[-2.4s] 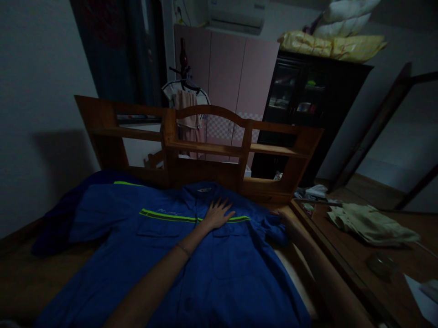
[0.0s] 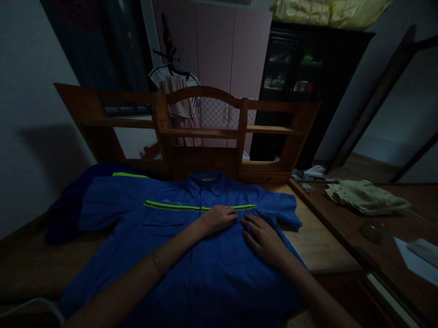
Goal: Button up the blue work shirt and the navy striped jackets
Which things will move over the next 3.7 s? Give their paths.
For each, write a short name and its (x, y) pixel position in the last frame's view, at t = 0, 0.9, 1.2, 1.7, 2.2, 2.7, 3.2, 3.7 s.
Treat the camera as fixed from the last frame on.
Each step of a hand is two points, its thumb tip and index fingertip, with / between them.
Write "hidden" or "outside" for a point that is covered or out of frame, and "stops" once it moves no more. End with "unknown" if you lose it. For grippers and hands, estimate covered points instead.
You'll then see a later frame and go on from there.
blue work shirt: (197, 248) (198, 235) stops
left hand: (234, 221)/(237, 219) (235, 213)/(237, 212) stops
right hand: (247, 234)/(242, 221) (243, 214)/(240, 213) (242, 212)/(240, 213) (241, 213)/(239, 214) (240, 212)/(238, 213) (241, 212)/(238, 212) (241, 215)/(239, 214) (241, 218)/(241, 219)

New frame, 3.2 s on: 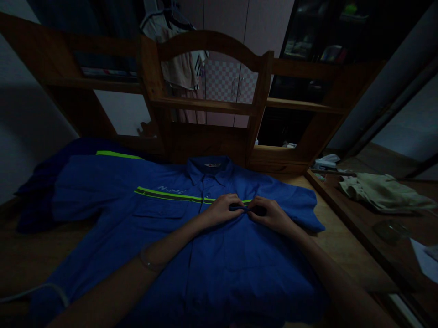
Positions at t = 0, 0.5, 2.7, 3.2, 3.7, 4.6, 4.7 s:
blue work shirt: (196, 239) (197, 238) hidden hidden (204, 207) (206, 201) (206, 201)
left hand: (244, 210)/(246, 209) (244, 212)/(243, 219) unknown

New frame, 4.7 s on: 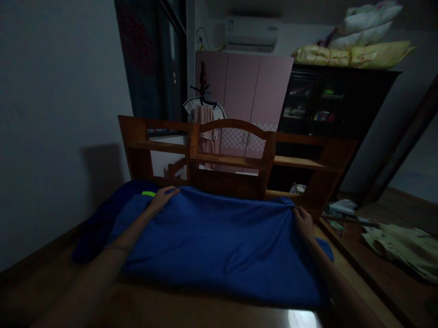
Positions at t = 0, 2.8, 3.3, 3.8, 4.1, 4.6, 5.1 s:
blue work shirt: (222, 244) (213, 265) (171, 253) (157, 274) (167, 265) (159, 256) (150, 266)
left hand: (179, 190)/(180, 191) (237, 327)/(242, 287) unknown
right hand: (293, 209)/(290, 211) (319, 299)/(319, 271) (117, 252)/(119, 249) (174, 226)/(169, 227) (184, 219)/(167, 208) (176, 194)/(172, 185) (159, 222)/(166, 200)

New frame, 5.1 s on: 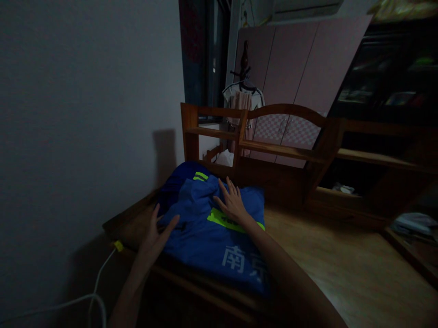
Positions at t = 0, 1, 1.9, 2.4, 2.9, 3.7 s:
blue work shirt: (212, 232) (222, 234) (345, 284) (386, 298) (422, 319) (405, 311)
left hand: (174, 219)/(157, 207) (209, 204)/(201, 194) outside/(411, 318) (371, 290)/(355, 261) (396, 286)/(371, 257) (346, 245)/(340, 227)
right hand: (217, 198)/(221, 181) (254, 220)/(262, 206) (368, 247)/(371, 226) (416, 243)/(405, 232) (433, 297)/(426, 271) outside

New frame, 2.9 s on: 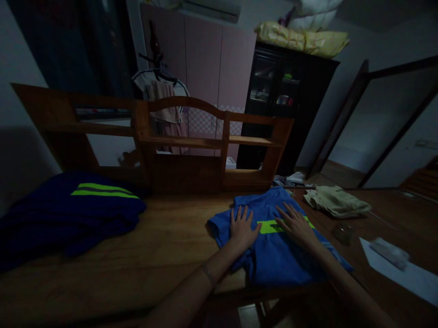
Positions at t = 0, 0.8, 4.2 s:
left hand: (260, 224)/(253, 211) (242, 209)/(239, 197) outside/(7, 212)
right hand: (278, 221)/(277, 207) (302, 220)/(301, 217) (197, 223)/(206, 197)

